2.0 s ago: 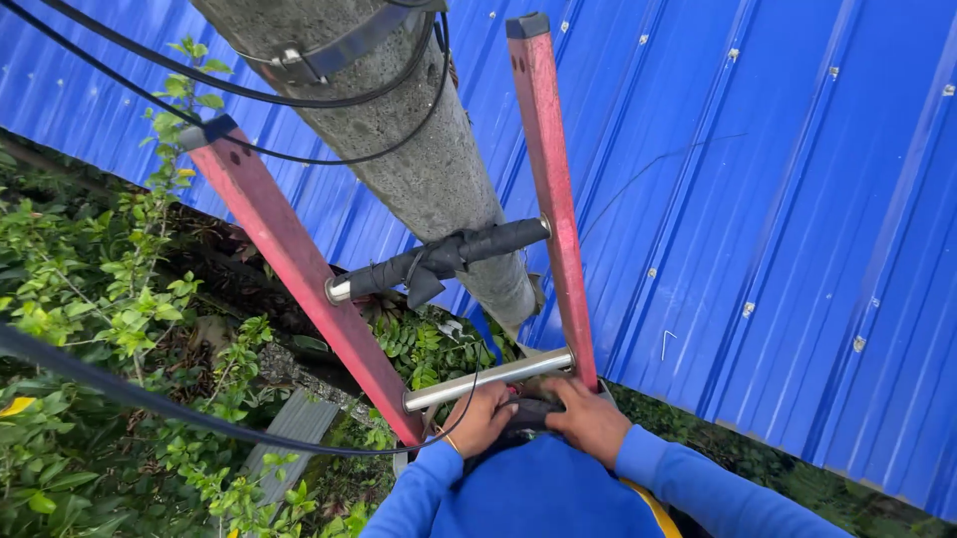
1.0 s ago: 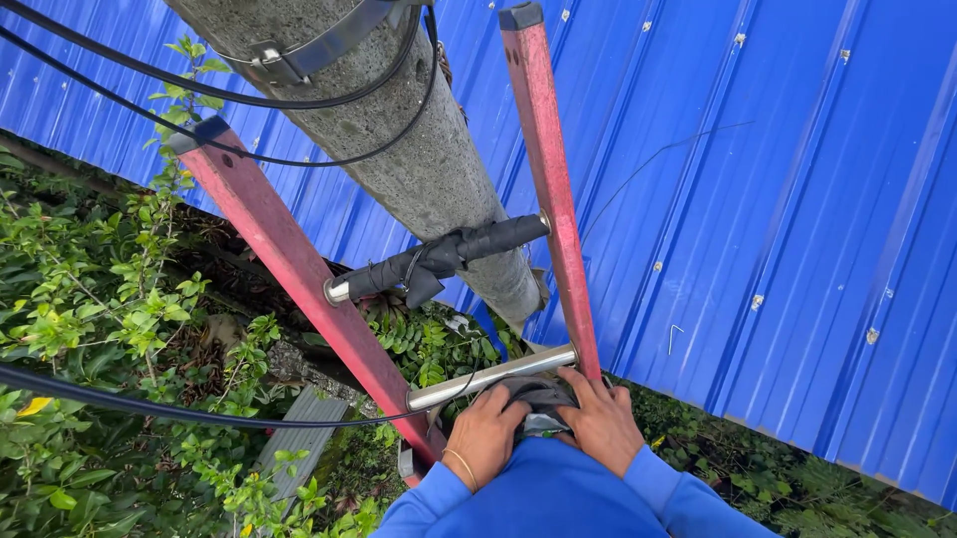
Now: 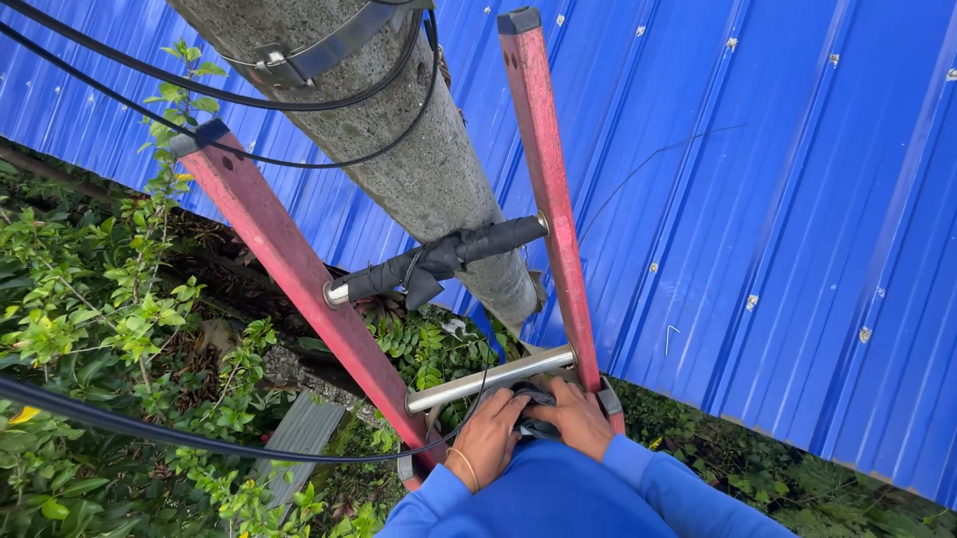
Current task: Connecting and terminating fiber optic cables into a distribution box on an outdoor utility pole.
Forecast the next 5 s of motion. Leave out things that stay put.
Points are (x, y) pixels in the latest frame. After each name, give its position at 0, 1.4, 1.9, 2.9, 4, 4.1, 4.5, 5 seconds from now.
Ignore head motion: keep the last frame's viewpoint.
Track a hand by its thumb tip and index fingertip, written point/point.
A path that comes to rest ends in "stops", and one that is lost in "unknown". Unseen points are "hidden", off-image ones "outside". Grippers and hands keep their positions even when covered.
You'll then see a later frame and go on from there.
small white connector packet: hidden (553, 395) (522, 396) (467, 334) (530, 345) (530, 345) (525, 344) (502, 337)
green fiber optic connector: hidden (528, 382) hidden hidden (531, 336) (529, 335) (527, 338) (512, 343)
left hand: (511, 438)/(526, 398) (548, 381)/(541, 376) (520, 379)/(523, 379) (473, 322)/(479, 324) (522, 343)/(522, 342) (520, 343)/(516, 337) (521, 344)/(520, 327) (504, 331)/(503, 330)
right hand: (534, 440)/(522, 415) (553, 381)/(555, 376) (604, 370)/(598, 360) (522, 495)/(534, 488) (553, 314)/(511, 315) (555, 314)/(513, 315) (547, 322)/(517, 316) (523, 341)/(504, 332)

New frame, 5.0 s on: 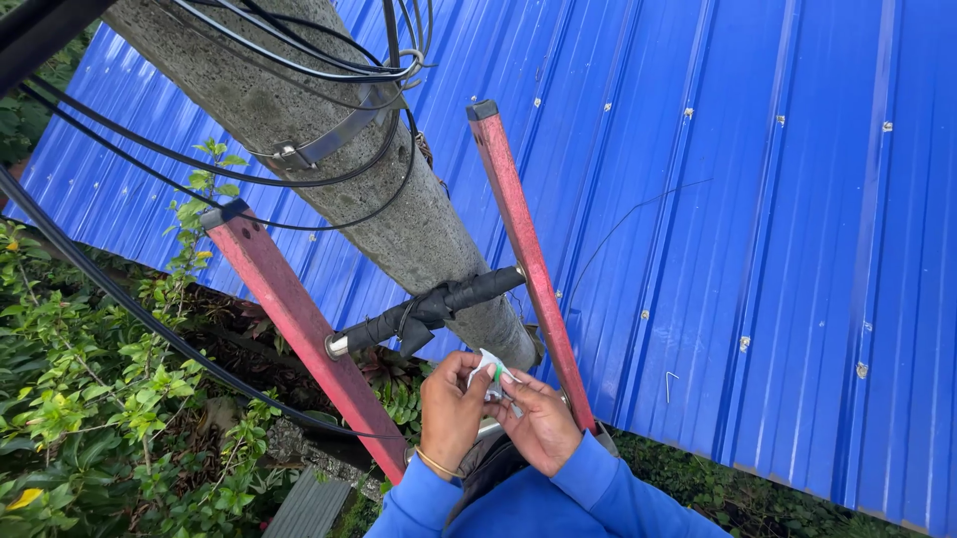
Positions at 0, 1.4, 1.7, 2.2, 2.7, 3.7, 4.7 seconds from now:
green fiber optic connector: (498, 377) (532, 389) (533, 387) (530, 389) (540, 395) (548, 397) (558, 394)
left hand: (490, 366)/(489, 365) (511, 408)/(512, 389) (511, 409)/(515, 387) (516, 416)/(519, 396) (523, 420)/(524, 397) (521, 427)/(521, 406) (493, 494)/(497, 459)
right hand: (509, 374)/(491, 368) (543, 361)/(530, 377) (544, 361)/(531, 377) (543, 359)/(527, 376) (550, 363)/(533, 386) (560, 366)/(540, 390) (559, 380)/(542, 396)

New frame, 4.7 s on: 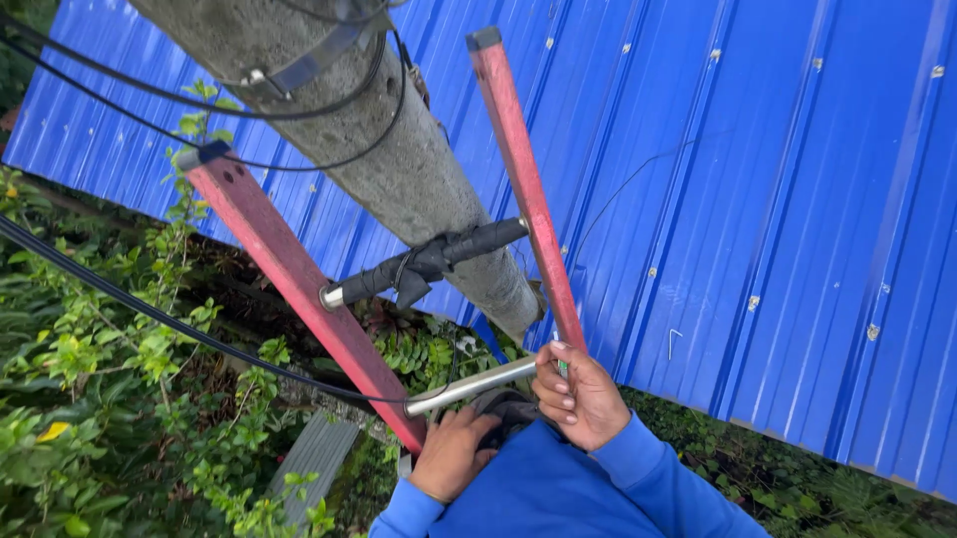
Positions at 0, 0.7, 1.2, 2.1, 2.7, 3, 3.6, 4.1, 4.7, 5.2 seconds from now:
green fiber optic connector: (561, 363) (576, 454) (580, 458) (517, 443) (551, 482) (554, 484) (547, 485) (545, 475) (537, 468) (532, 417)
small white connector packet: hidden hidden hidden hidden (471, 427) (471, 427) (471, 427) (471, 427) (470, 447) (475, 399)
left hand: (493, 459)/(497, 426) (491, 444)/(506, 426) (516, 447)/(524, 431) (489, 457)/(488, 443) (481, 452)/(475, 447) (479, 477)/(474, 430) (477, 472)/(480, 445) (502, 464)/(498, 449) (483, 477)/(480, 459) (476, 416)/(481, 409)
right hand: (562, 349)/(544, 364) (571, 461)/(577, 456) (575, 473)/(588, 464) (510, 458)/(507, 440) (539, 482)/(520, 469) (545, 483)/(527, 479) (543, 482)/(525, 479) (549, 481)/(525, 473) (539, 473)/(520, 464) (498, 438)/(498, 402)

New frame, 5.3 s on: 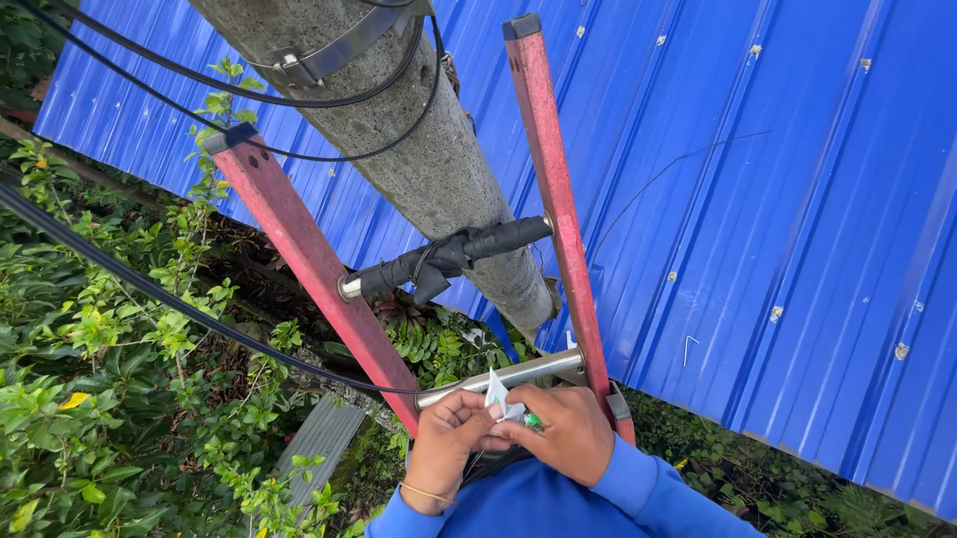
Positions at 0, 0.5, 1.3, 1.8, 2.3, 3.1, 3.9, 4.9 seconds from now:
green fiber optic connector: (534, 421) (585, 386) (578, 404) (581, 407) (565, 418) (543, 468) (625, 262) (585, 204)
small white connector packet: (501, 400) (522, 407) (519, 412) (499, 462) (504, 463) (513, 461) (340, 313) (356, 203)
left hand: (491, 412)/(495, 408) (487, 403)/(507, 399) (495, 414)/(500, 398) (516, 428)/(519, 414) (532, 430)/(530, 425) (518, 460)/(517, 461) (361, 317)/(370, 310) (359, 243)/(361, 251)
right hand: (503, 435)/(510, 403) (546, 388)/(539, 391) (544, 405)/(544, 415) (547, 422)/(544, 421) (540, 425)/(540, 418) (542, 476)/(536, 461) (598, 259)/(617, 258) (567, 176)/(569, 185)

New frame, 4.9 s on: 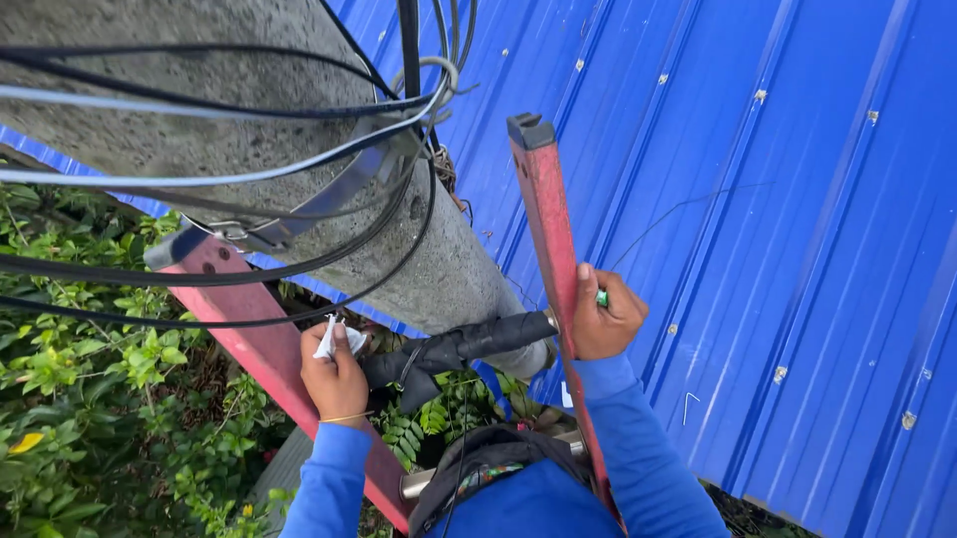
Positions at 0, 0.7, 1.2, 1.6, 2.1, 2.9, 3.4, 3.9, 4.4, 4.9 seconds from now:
green fiber optic connector: (603, 299) (528, 364) (529, 328) (525, 347) (550, 398) (553, 453) (582, 436) (577, 471) (558, 502) (568, 484)
small white connector packet: (338, 339) (454, 373) (462, 342) (467, 358) (489, 393) (510, 445) (528, 460) (530, 486) (523, 474) (531, 467)
left hand: (343, 325)/(344, 331) (461, 366)/(470, 363) (475, 344)/(477, 335) (475, 358)/(483, 348) (493, 425)/(477, 419) (501, 472)/(496, 475) (513, 481)/(508, 483) (519, 481)/(517, 480) (522, 510)/(504, 509) (513, 485)/(500, 490)
right hand: (583, 267)/(584, 273) (495, 350)/(489, 337) (494, 328)/(489, 334) (486, 361)/(486, 357) (504, 413)/(503, 406) (525, 454)/(528, 445) (535, 448)/(534, 450) (533, 474)/(532, 471) (529, 494)/(535, 487) (544, 468)/(556, 467)

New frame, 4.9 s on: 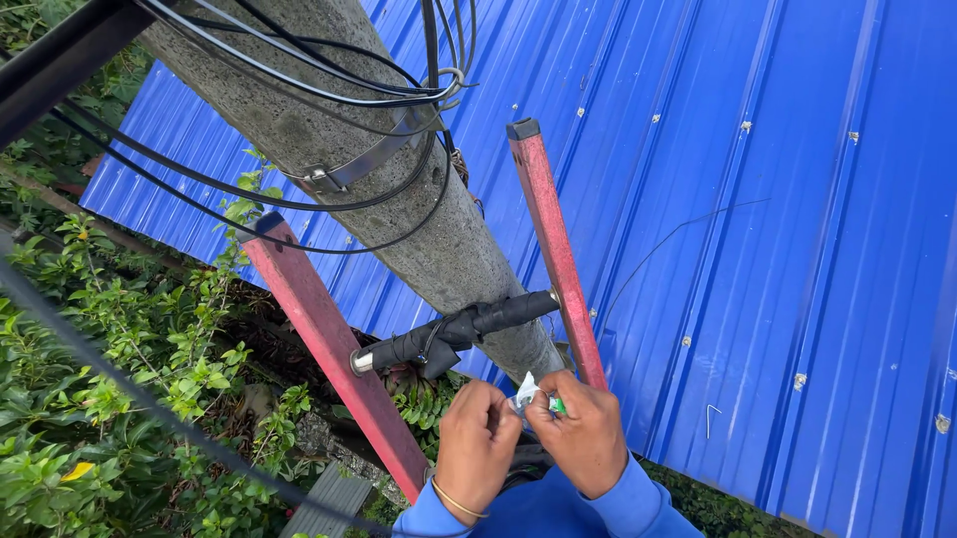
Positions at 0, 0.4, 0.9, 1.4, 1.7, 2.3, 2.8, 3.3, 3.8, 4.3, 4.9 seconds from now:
green fiber optic connector: (556, 405) (549, 401) (523, 420) (546, 379) (552, 378) (519, 405) (531, 398) (516, 403) (519, 394) (521, 372) (528, 370)
small white connector packet: (525, 393) (518, 391) (502, 379) (505, 394) (485, 393) (476, 402) (482, 408) (490, 414) (483, 409) (480, 404) (487, 402)
green fiber optic connector: hidden hidden hidden hidden hidden hidden hidden hidden hidden (494, 457) (502, 475)
left hand: (510, 412)/(498, 412) (514, 409)/(506, 414) (482, 385)/(507, 378) (475, 387)/(511, 372) (478, 387)/(490, 374) (476, 386)/(490, 378) (463, 390)/(480, 383) (460, 389)/(499, 389) (464, 390)/(493, 386) (468, 395)/(494, 401) (452, 387)/(503, 410)
right hand: (535, 394)/(545, 390) (525, 399)/(533, 391) (508, 402)/(515, 383) (517, 375)/(521, 376) (506, 383)/(514, 385) (496, 409)/(505, 402) (505, 398)/(513, 390) (489, 398)/(494, 390) (480, 400)/(480, 395) (483, 379)/(485, 382) (499, 374)/(500, 385)

